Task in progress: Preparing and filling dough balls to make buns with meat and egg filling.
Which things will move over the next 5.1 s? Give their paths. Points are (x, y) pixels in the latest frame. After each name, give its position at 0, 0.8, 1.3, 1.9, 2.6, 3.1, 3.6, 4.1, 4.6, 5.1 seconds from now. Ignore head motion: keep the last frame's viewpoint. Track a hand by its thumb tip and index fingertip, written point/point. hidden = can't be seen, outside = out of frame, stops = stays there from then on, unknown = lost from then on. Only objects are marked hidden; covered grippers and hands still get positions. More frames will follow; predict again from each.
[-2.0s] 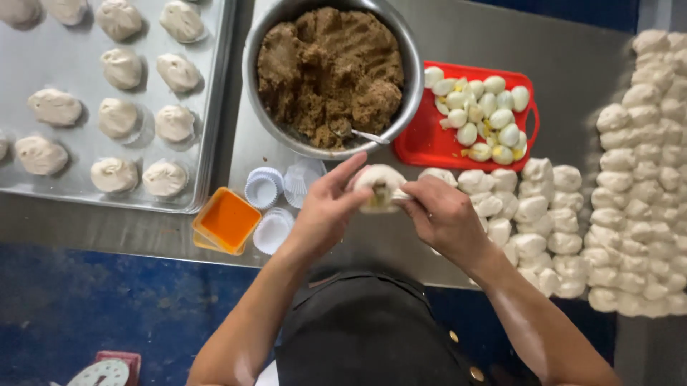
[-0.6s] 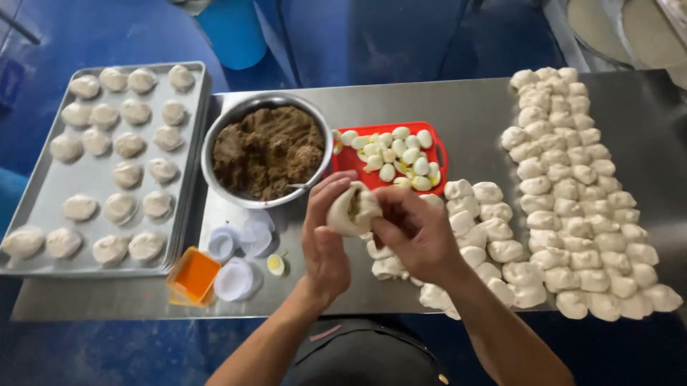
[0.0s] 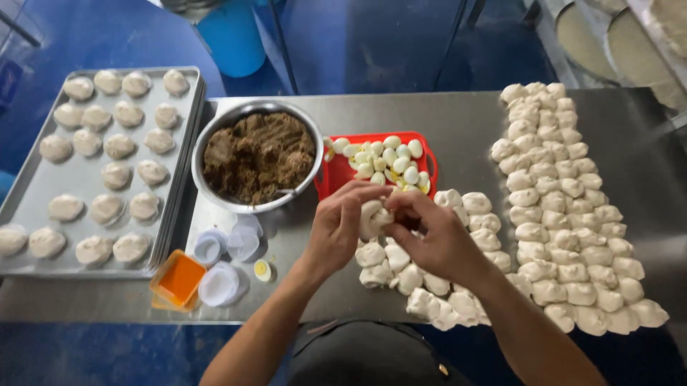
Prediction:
white dough bun: (372, 219) (350, 221) (343, 228) (299, 247) (361, 248) (312, 242) (319, 245) stops
white dough bun: hidden hidden hidden hidden hidden hidden (395, 235) (390, 231) (320, 204) (277, 193)
white paper liner: hidden hidden hidden (221, 234) (330, 252) (304, 244) (317, 254) stops
left hand: (353, 193)/(383, 192) (323, 190)/(365, 199) (318, 210)/(337, 205) (252, 240)/(279, 230) (295, 249)/(315, 263) (285, 264)/(305, 274) (299, 248)/(318, 259) (358, 217)/(372, 228) (284, 157)/(336, 143) (237, 146)/(291, 122)
right hand: (387, 228)/(392, 208) (364, 223)/(365, 210) (341, 227)/(343, 220) (294, 261)/(289, 228) (348, 255)/(359, 233) (313, 261)/(312, 228) (390, 231)/(404, 216) (386, 228)/(394, 224) (322, 166)/(333, 126) (252, 154)/(269, 98)

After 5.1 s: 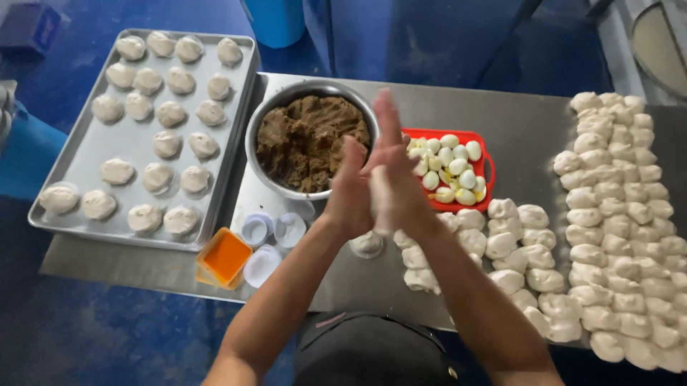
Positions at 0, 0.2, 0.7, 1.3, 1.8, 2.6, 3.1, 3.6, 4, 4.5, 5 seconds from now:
white dough bun: (380, 199) (409, 189) (374, 204) (347, 195) (297, 186) (277, 205) (278, 222) (299, 190) (276, 140) (261, 187) (304, 160)
metal spoon: (341, 182) (341, 182) (341, 182) (341, 182) (341, 182) (335, 177) (333, 189) (330, 181) (335, 166) (320, 188) (327, 163)
left hand: (345, 145)/(393, 123) (342, 157)/(373, 133) (338, 154)/(361, 181) (329, 182)/(354, 183) (283, 165)/(305, 169) (265, 198)/(280, 199) (269, 213)/(280, 214) (281, 177)/(299, 178) (256, 129)/(274, 134) (258, 177)/(263, 174) (301, 150)/(306, 147)
right hand: (370, 159)/(391, 99) (474, 132)/(444, 88) (385, 201)/(383, 166) (368, 218)/(358, 185) unknown

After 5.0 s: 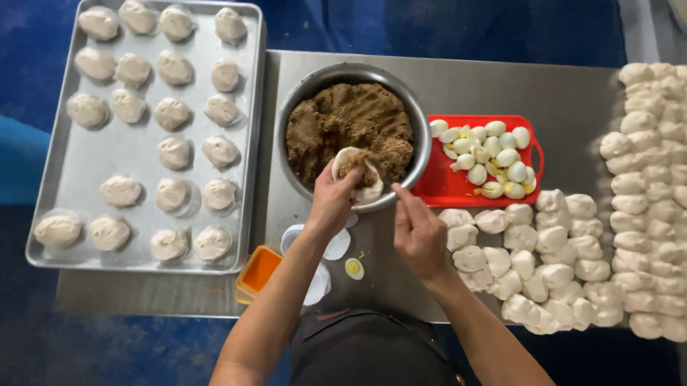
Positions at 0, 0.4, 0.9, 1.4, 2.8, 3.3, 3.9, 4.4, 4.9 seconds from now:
white dough bun: (357, 175) (345, 182) (349, 189) (342, 186) (360, 237) (333, 251) (360, 264) (373, 250) (383, 251)
metal spoon: (386, 179) (392, 184) (380, 204) (377, 200) (383, 197) stops
boiled egg half: (354, 268) (354, 268) (354, 268) (354, 268) (354, 268) (352, 265) (381, 262) (372, 257) (378, 252)
white boiled egg piece: hidden hidden hidden hidden (389, 273) (404, 266) stops
left hand: (356, 166)/(358, 159) (353, 176)/(347, 165) (358, 184)/(357, 172) (340, 178)/(344, 172) (355, 229)/(364, 224) (329, 242)/(338, 238) (357, 252)/(368, 250) (378, 257)/(381, 237) (377, 259)/(385, 227)
right hand: (400, 203)/(397, 185) (410, 207)/(408, 200) (403, 215)/(402, 206) (391, 204)/(392, 200) (378, 280)/(389, 263) (351, 266)/(358, 254) (383, 266)/(378, 251) (388, 275)/(385, 258) (407, 257)/(408, 245)

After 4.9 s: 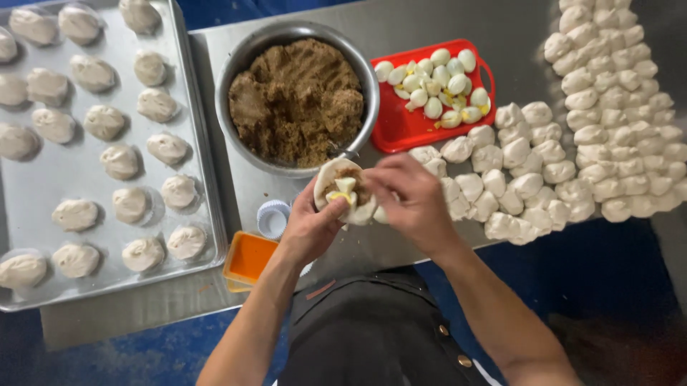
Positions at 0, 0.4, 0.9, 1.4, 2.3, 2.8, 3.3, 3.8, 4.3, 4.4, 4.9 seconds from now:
white dough bun: (346, 191) (342, 162) (331, 144) (348, 153) (400, 182) (395, 152) (390, 161) (378, 172) (387, 170) (385, 171) (376, 155)
boiled egg half: (342, 194) (340, 167) (327, 147) (349, 159) hidden hidden hidden hidden hidden hidden hidden
left hand: (341, 200)/(345, 169) (346, 176)/(337, 142) (336, 157)/(320, 127) (361, 172)/(349, 137) (406, 186)/(411, 163) (384, 161)/(375, 121) (366, 149)/(384, 139) (360, 179)/(376, 140) (361, 145)/(401, 142) (352, 138)/(400, 140) (343, 119)/(387, 135)
right hand: (368, 189)/(366, 177) (383, 176)/(376, 172) (363, 166)/(362, 154) (372, 161)/(372, 147) (411, 189)/(420, 170) (405, 174)/(412, 159) (393, 176)/(399, 156) (398, 183)/(394, 159) (406, 180)/(407, 161) (402, 179)/(404, 157) (398, 162)/(399, 143)

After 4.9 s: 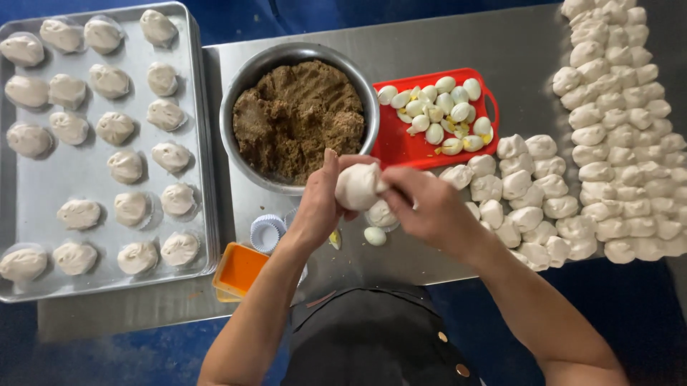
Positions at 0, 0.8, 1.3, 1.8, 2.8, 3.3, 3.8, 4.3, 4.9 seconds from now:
white dough bun: (381, 214) (381, 214) (381, 214) (381, 214) (382, 238) (71, 209) (43, 210) (38, 215) (38, 215)
white dough bun: (360, 187) (352, 179) (308, 214) (297, 224) (443, 182) (227, 189) (16, 174) (26, 177) (26, 177)
white paper liner: hidden (380, 223) (380, 223) (380, 223) hidden hidden (31, 210) hidden hidden
white paper liner: hidden hidden hidden (282, 236) (419, 194) (145, 209) outside hidden hidden
left hand: (328, 150)/(375, 165) (308, 162)/(356, 159) (256, 210)/(278, 193) (261, 221)/(285, 217) (398, 201)/(395, 218) (59, 219)/(80, 199) (3, 203)/(50, 205) (50, 187)/(55, 169) (403, 247)/(460, 247)
right hand: (381, 195)/(383, 177) (363, 191)/(366, 175) (305, 236)/(297, 197) (301, 234)/(287, 215) (439, 197)/(443, 174) (206, 198)/(203, 173) (5, 184)/outside (234, 222)/(232, 201) (451, 185)/(456, 178)

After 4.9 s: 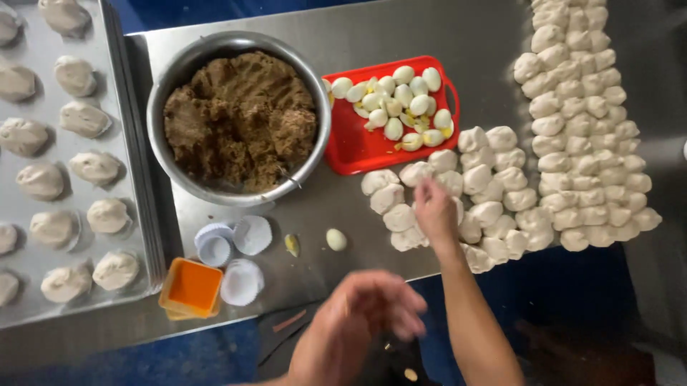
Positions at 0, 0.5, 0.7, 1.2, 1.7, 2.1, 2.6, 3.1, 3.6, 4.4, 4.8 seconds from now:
white dough piece: hidden (361, 210) (323, 226) (217, 242) (212, 287) (195, 251) (215, 236) (231, 237) (199, 179) (196, 233) (203, 187)
metal spoon: (292, 180) (292, 180) (292, 180) (292, 180) (292, 180) (287, 175) (291, 173) (285, 181) (271, 196) (251, 186) (252, 187)
left hand: (331, 302)/(397, 291) (290, 194)/(320, 176) (262, 187)/(312, 152) (177, 204)/(242, 136) (205, 274)/(238, 250) (202, 266)/(215, 258) (209, 234)/(218, 223) (215, 227)/(231, 218) (172, 175)/(193, 162) (183, 221)/(193, 213) (184, 178)/(201, 170)
right hand: (411, 190)/(415, 182) (374, 214)/(371, 196) (340, 249)/(333, 211) (198, 235)/(230, 145) (220, 290)/(222, 268) (285, 171)/(295, 164) (287, 172)/(291, 173) (287, 186)/(286, 184) (295, 219)/(277, 197) (252, 187)/(246, 184) (257, 215)/(250, 193)

